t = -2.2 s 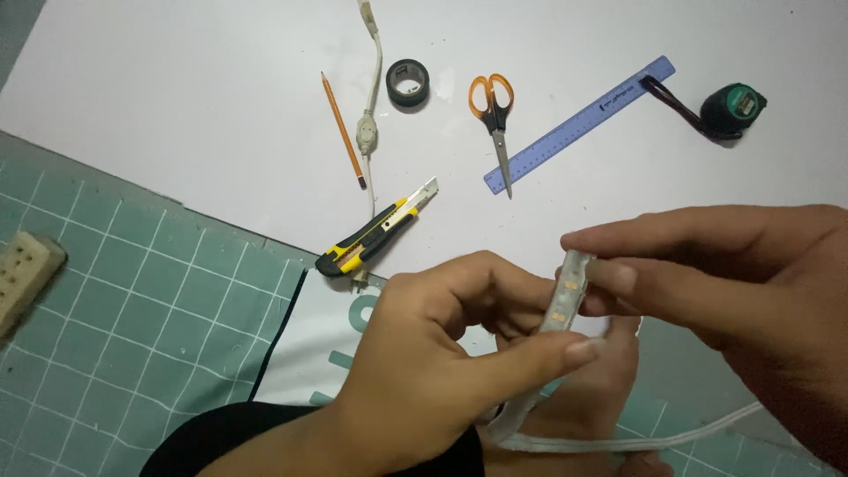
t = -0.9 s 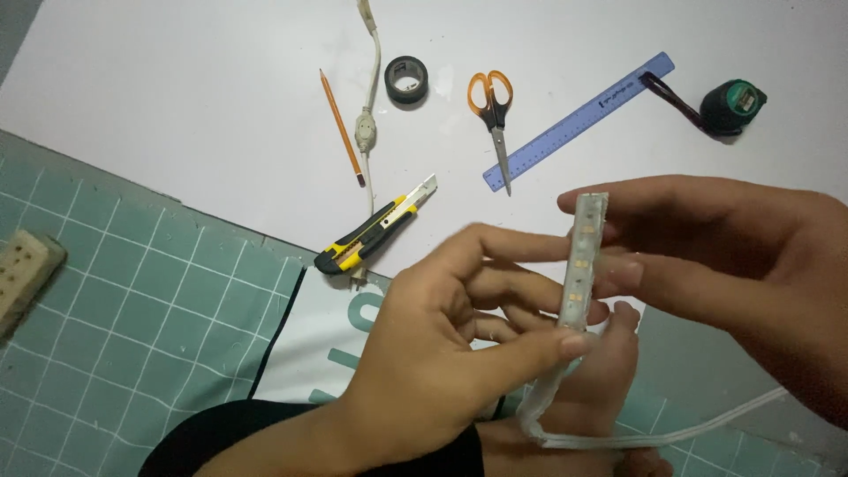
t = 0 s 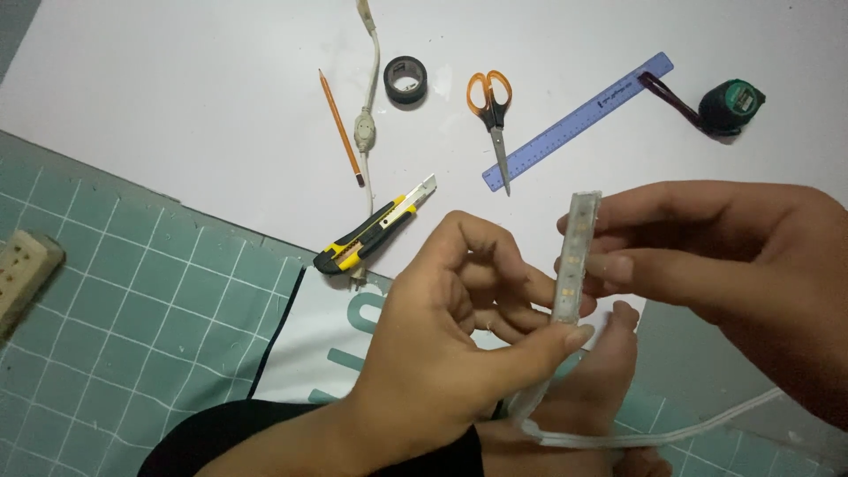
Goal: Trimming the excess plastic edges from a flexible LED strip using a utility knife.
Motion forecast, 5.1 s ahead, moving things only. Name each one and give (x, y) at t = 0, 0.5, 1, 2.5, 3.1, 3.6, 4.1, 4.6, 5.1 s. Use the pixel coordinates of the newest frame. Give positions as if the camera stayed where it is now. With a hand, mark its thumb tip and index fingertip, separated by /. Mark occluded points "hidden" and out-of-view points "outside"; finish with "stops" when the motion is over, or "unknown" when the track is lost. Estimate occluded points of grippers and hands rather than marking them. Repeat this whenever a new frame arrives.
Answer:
translucent white LED strip: (567, 302) (584, 297) (583, 299) (577, 278) (654, 272) (701, 258) (672, 259) (591, 228) (616, 248)
yellow and black utility knife: (374, 231) (374, 231) (374, 231) (374, 231) (374, 231) (413, 204) (435, 173) (597, 298) (590, 331)
left hand: (566, 343)/(521, 275) (584, 352)/(589, 329) (582, 350)/(542, 293) (580, 357)/(549, 288) (424, 221)/(403, 171) (413, 222)/(404, 209) (424, 171)/(435, 155) (567, 326)/(580, 189) (595, 347)/(589, 200)
right hand: (615, 250)/(588, 197) (648, 205)/(613, 180) (645, 213)/(607, 206) (634, 204)/(578, 248) (653, 184)/(601, 298) (711, 181)/(640, 286) (672, 204)/(610, 243) (651, 288)/(593, 277) (666, 321)/(604, 309)

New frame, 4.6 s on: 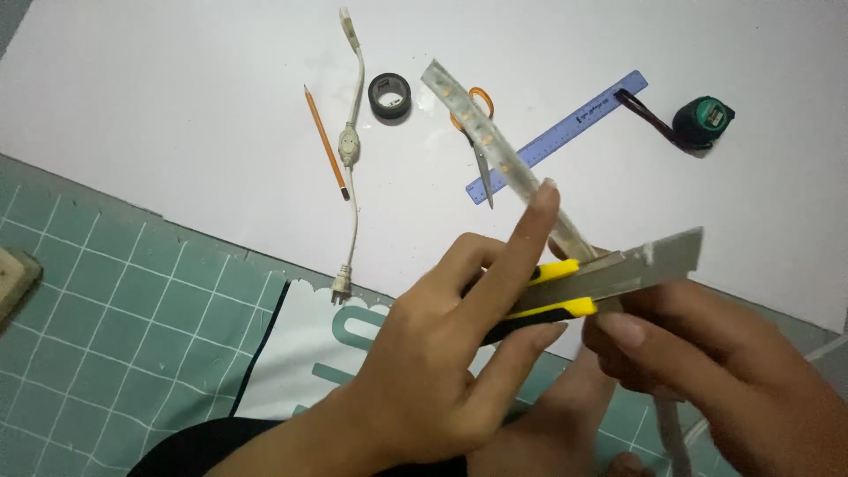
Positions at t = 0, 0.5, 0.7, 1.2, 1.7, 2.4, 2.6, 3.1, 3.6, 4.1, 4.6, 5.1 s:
translucent white LED strip: (570, 238) (594, 257) (596, 256) (594, 252) (587, 257) (595, 264) (594, 265) (599, 255) (586, 247) (580, 239) (575, 231) (568, 232)
yellow and black utility knife: (550, 294) (546, 324) (545, 324) (547, 318) (549, 315) (544, 333) (545, 337) (549, 334) (547, 328) (543, 327) (530, 327) (528, 315)
left hand: (544, 331)/(552, 201) (570, 350)/(561, 212) (573, 350)/(557, 210) (571, 343)/(552, 218) (565, 339)/(548, 224) (570, 361)/(554, 228) (571, 366)/(551, 228) (564, 361)/(555, 227) (555, 351)/(547, 216) (561, 347)/(546, 204) (561, 334)/(530, 199) (553, 303)/(530, 195)
right hand: (627, 296)/(574, 286) (642, 327)/(584, 317) (643, 322)/(600, 338) (636, 310)/(619, 368) (632, 305)/(619, 368) (627, 344)/(591, 340) (622, 345)/(594, 333) (631, 332)/(594, 310) (624, 317)/(586, 282) (618, 310)/(596, 336) (617, 291)/(594, 327) (611, 281)/(609, 329)

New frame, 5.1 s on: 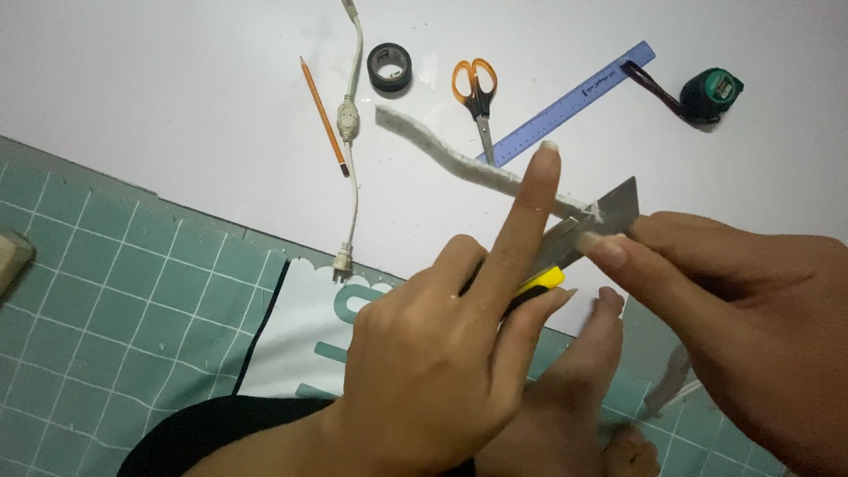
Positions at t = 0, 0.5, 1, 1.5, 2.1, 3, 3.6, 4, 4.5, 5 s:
translucent white LED strip: (570, 208) (597, 224) (586, 230) (599, 258) (630, 302) (637, 315) (634, 308) (614, 312) (604, 326) (601, 321)
yellow and black utility knife: (537, 272) (514, 248) (510, 230) (496, 279) (531, 308) (547, 328) (545, 318) (528, 302) (524, 328) (526, 333)
left hand: (555, 277)/(533, 162) (524, 270)/(524, 133) (503, 248)/(530, 140) (497, 232)/(559, 170) (571, 329)/(622, 226) (587, 343)/(656, 267) (584, 332)/(652, 268) (571, 299)/(645, 279) (582, 365)/(654, 290) (594, 361)/(627, 272)
right hand: (613, 258)/(610, 307) (616, 264)/(604, 239) (626, 282)/(602, 246) (640, 294)/(591, 271) (659, 340)/(622, 321) (661, 338)/(602, 357) (657, 333)/(607, 349) (630, 361)/(587, 332) (629, 399)/(621, 339) (604, 382)/(649, 253)

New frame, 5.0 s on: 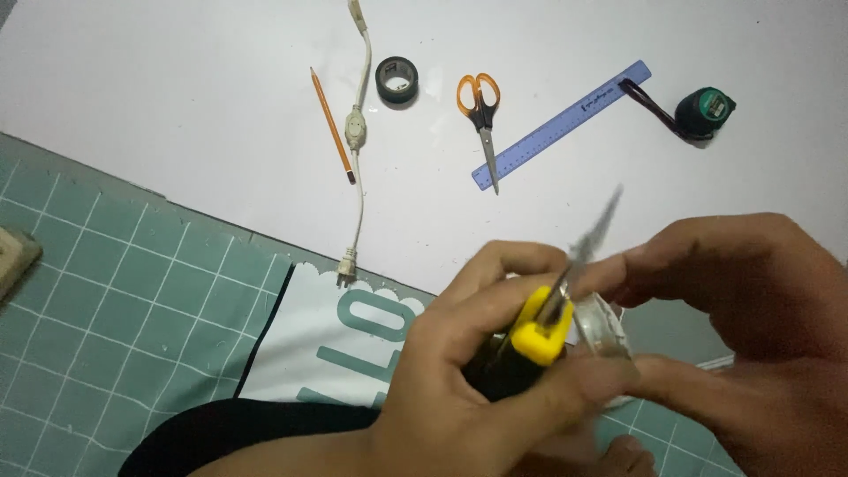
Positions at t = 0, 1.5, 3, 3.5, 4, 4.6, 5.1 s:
translucent white LED strip: (600, 327) (601, 335) (592, 318) (589, 310) (586, 304) (601, 325) (597, 326)
yellow and black utility knife: (530, 339) (486, 334) (487, 328) (492, 325) (500, 320) (499, 342) (487, 325)
left hand: (599, 369)/(626, 280) (586, 372)/(566, 335) (600, 380)/(576, 329) (585, 342)/(572, 325) (584, 330)/(571, 314) (595, 357)/(573, 327) (588, 358)/(588, 325)
right hand: (601, 387)/(646, 261) (593, 403)/(608, 355) (629, 357)/(611, 313) (640, 332)/(608, 302) (632, 327)/(604, 297) (626, 339)/(608, 271) (661, 374)/(626, 276)

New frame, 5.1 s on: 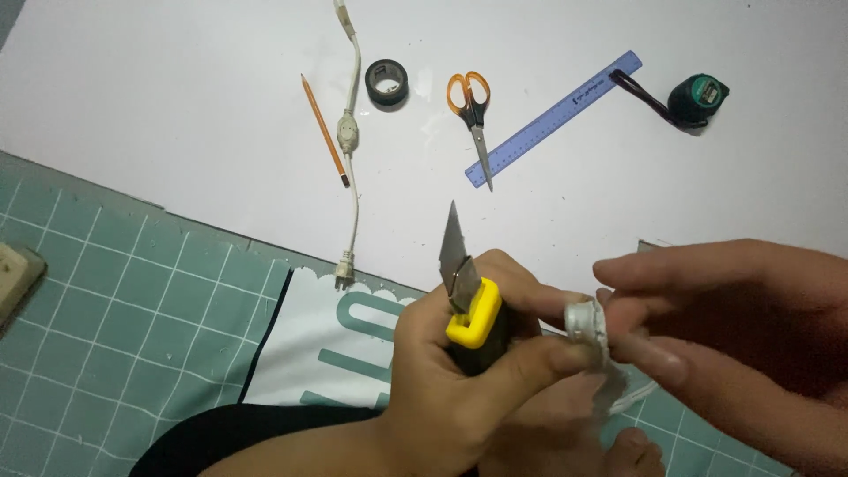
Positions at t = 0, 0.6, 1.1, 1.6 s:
translucent white LED strip: (586, 322) (585, 306) (606, 303) (604, 304)
yellow and black utility knife: (474, 326) (481, 317) (479, 318) (506, 330)
left hand: (573, 354)/(573, 321) (566, 336)/(580, 281) (584, 356)/(579, 274) (585, 372)/(616, 243)
right hand: (655, 368)/(614, 272) (639, 361)/(633, 271) (625, 382)/(647, 222) (614, 383)/(641, 189)

